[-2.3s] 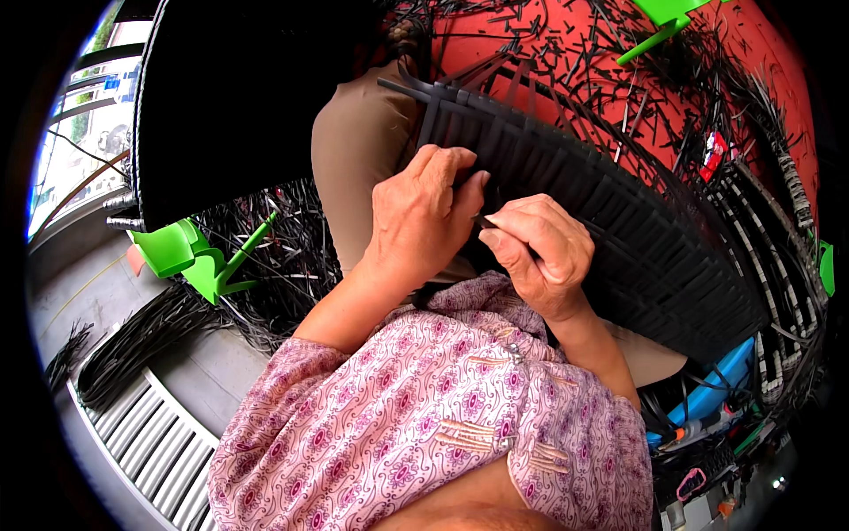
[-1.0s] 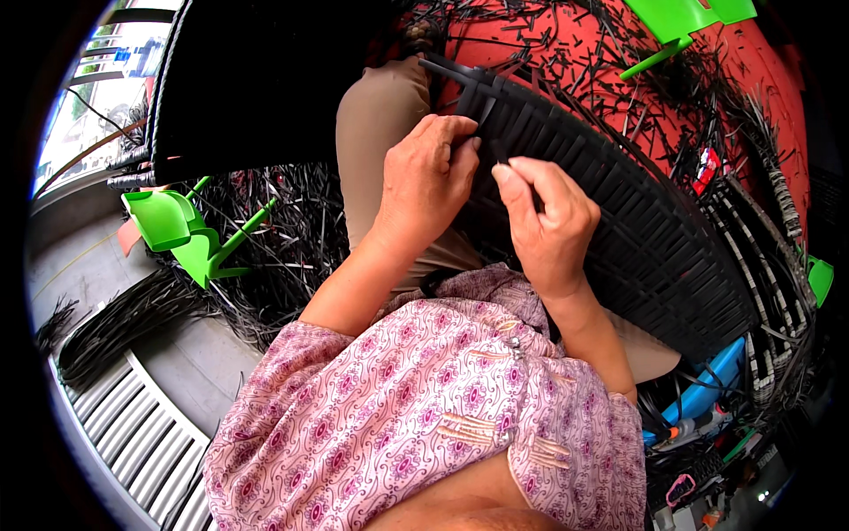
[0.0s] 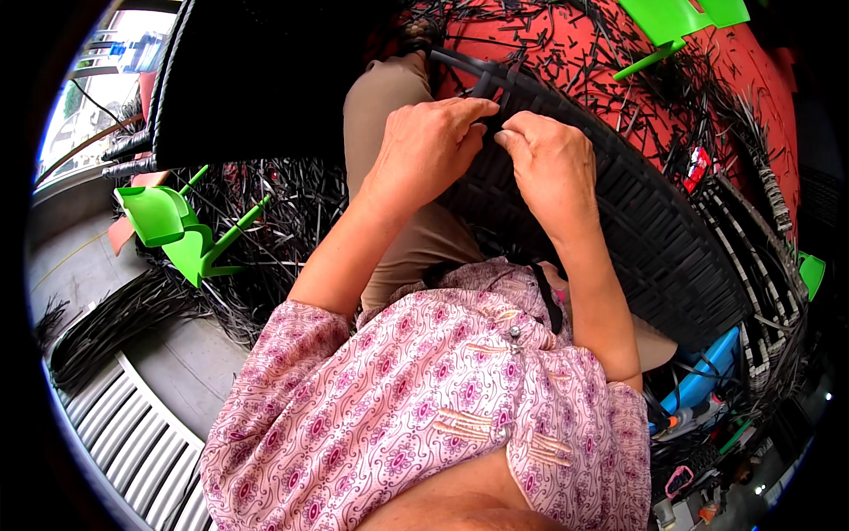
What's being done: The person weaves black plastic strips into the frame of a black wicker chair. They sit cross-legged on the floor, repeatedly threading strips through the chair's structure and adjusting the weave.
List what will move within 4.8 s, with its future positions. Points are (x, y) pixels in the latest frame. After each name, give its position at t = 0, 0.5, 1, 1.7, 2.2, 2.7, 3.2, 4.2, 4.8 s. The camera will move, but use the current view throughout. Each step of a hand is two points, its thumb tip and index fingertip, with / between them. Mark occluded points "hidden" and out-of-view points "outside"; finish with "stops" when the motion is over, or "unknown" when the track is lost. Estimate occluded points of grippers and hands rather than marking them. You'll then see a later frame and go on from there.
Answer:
black woven wicker panel: (610, 206) (606, 212) (600, 206) (628, 233) (622, 234) (623, 231) (639, 244) (654, 217) (588, 179)
short black plastic strip: (501, 119) (489, 129) (453, 112) (460, 117) (451, 122) hidden hidden hidden hidden
left hand: (476, 130)/(490, 106) (478, 133)/(478, 119) (437, 105)/(436, 108) (448, 100)/(440, 91) (435, 109)/(431, 94) (487, 188)/(489, 159) (482, 179)/(484, 150) (465, 101)/(469, 73) (382, 6)/outside
right hand: (502, 131)/(515, 135) (498, 132)/(510, 134) (546, 195)/(558, 176) (545, 199)/(558, 179) (525, 219)/(547, 196) (602, 244)/(634, 234) (639, 275)/(664, 269) (689, 283)/(705, 293) (623, 301)/(646, 301)

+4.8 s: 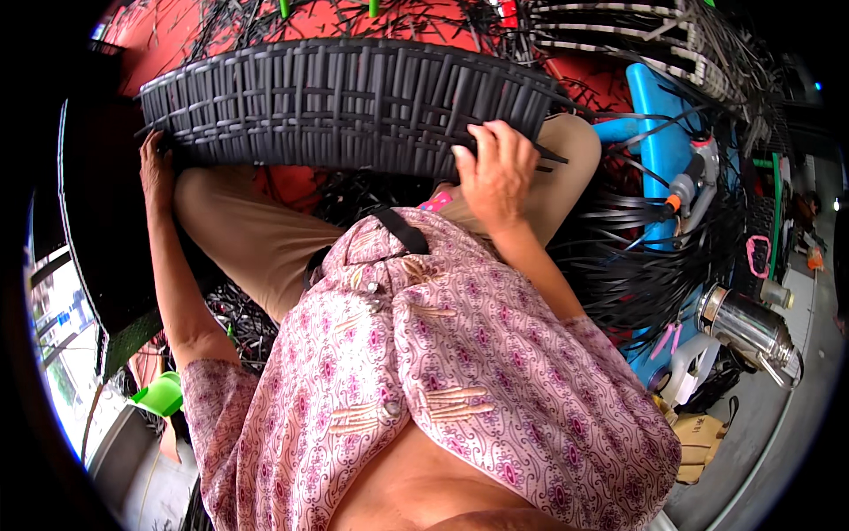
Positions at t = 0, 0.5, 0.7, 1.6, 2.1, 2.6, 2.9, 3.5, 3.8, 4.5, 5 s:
black woven wicker panel: (345, 106) (338, 106) (310, 106) (303, 107) (286, 107) (296, 100) (300, 106) (317, 105) (329, 107) (313, 104) (319, 48)
left hand: (166, 150)/(159, 132) (168, 154)/(162, 133) (214, 133)/(211, 111) (242, 111)/(220, 103) (200, 97)/(182, 95) (191, 94)/(176, 91) (236, 95)/(223, 87) (273, 95)/(247, 72) (331, 107)/(314, 72) (408, 116)/(390, 67) (265, 309)/(267, 310)
right hand: (456, 150)/(474, 129) (485, 122)/(516, 94) (436, 149)/(454, 117) (449, 93)/(448, 38) (465, 81)/(472, 43) (482, 97)/(495, 47) (498, 98)/(509, 54) (533, 102)/(539, 65) (536, 97)/(541, 69) (512, 72)/(517, 49) (476, 31)/(486, 5)

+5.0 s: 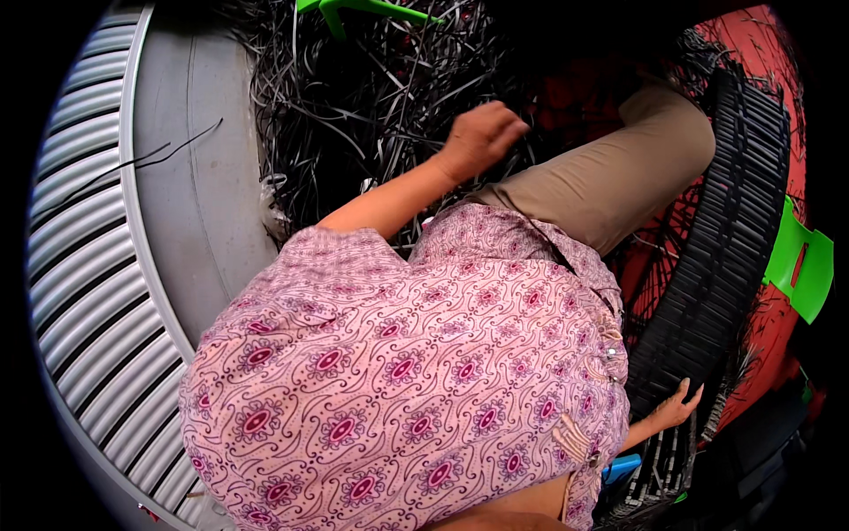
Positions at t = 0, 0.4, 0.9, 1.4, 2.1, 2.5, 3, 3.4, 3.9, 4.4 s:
black woven wicker panel: (723, 252) (744, 265) (752, 277) stops
long black plastic strip: hidden (362, 153) (378, 116) (466, 48) (710, 331) (680, 285) (681, 299) (684, 298) (694, 323) (686, 328)
left hand: (518, 130)/(513, 128) (357, 145)/(358, 150) (360, 112)/(377, 110) (464, 26)/(489, 33) (637, 273)/(627, 280) (510, 136)/(517, 143) (395, 142)/(391, 141) (399, 147)/(396, 147) (542, 138)/(545, 125) (389, 139)/(377, 133)
right hand: (692, 379)/(703, 382) (699, 391)/(705, 394) (701, 393)/(707, 396) (706, 396)/(715, 401) (792, 436)/(795, 430) unknown

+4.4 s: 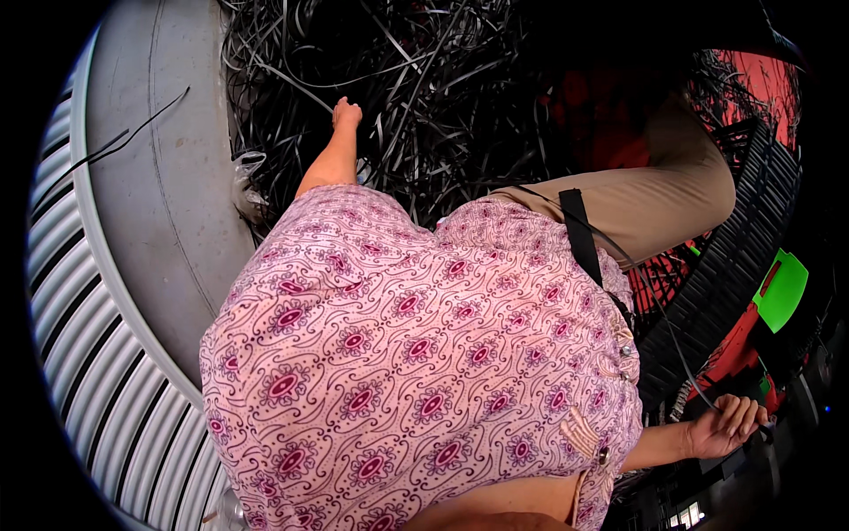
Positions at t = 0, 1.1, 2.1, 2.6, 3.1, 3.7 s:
long black plastic strip: (661, 312) (661, 310) (660, 314) (656, 302) (645, 298) (669, 351)
long black plastic strip: hidden hidden hidden hidden (318, 98) (809, 190)
left hand: (354, 104)/(341, 97) (313, 116)/(287, 112) (445, 63)/(432, 65) (387, 99)/(366, 91) (339, 99)/(335, 101) (803, 182)/(810, 178)
right hand: (759, 426)/(763, 420) (752, 446)/(758, 436) (741, 426)/(746, 421) (745, 408)/(750, 400) (732, 388)/(735, 383) (724, 357)/(725, 348)

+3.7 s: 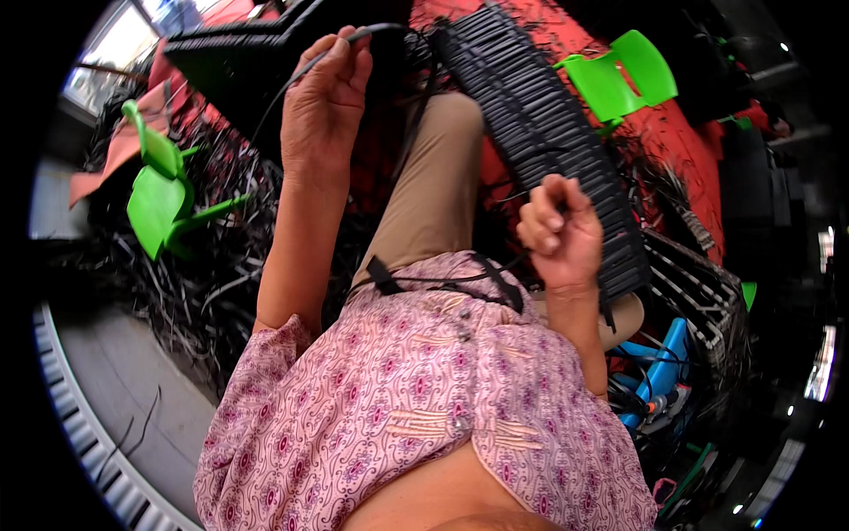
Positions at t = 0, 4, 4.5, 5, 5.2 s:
long black plastic strip: (511, 263) (600, 59) (656, 139) (681, 247) (689, 267)
long black plastic strip: (348, 38) (517, 16) (651, 154) (676, 253) (682, 271)
left hand: (331, 52)/(334, 38) outside (659, 179)/(648, 196) (679, 300)/(674, 278) (660, 340)/(666, 300)

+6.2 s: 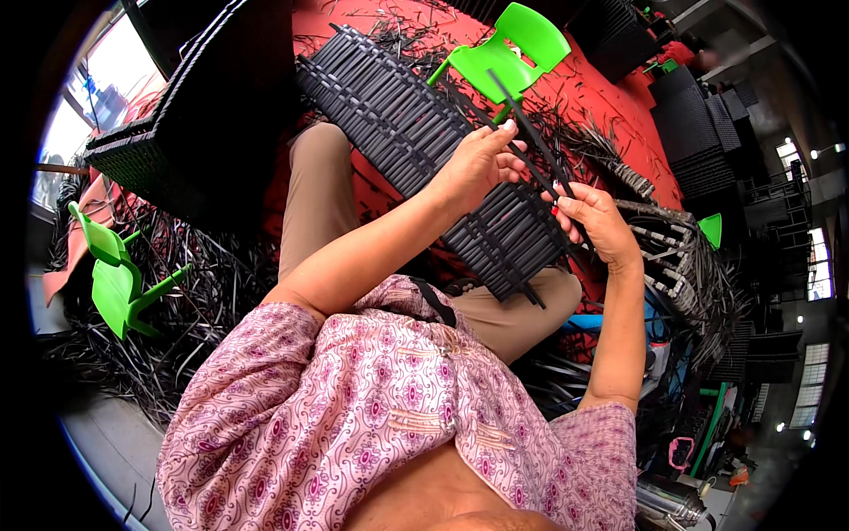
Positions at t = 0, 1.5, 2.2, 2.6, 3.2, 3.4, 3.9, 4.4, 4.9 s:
black woven wicker panel: (431, 157) (431, 157) (431, 157) (431, 157) (431, 157) (431, 157) (431, 157) (470, 205) (465, 192)
long black plastic strip: (537, 139) (511, 299) (498, 284) (491, 292) (498, 295) (532, 279) (534, 256) (524, 258) (517, 252)
long black plastic strip: (533, 170) (528, 281) hidden hidden hidden hidden hidden hidden hidden
left hand: (509, 121)/(521, 133) (516, 269)/(508, 289) (493, 264)/(497, 243) (487, 276)/(494, 267) (488, 286)/(489, 283) (507, 259)/(503, 255) (521, 252)/(512, 240) (515, 248)/(513, 240) (509, 248)/(511, 236)
right hand: (559, 199)/(545, 198) (540, 356)/(563, 315) (507, 302)/(499, 304) (498, 306)/(491, 311) (507, 309)/(504, 310) (541, 293)/(538, 293) (538, 268)/(535, 269) (531, 268)/(528, 270) (524, 256)/(522, 258)

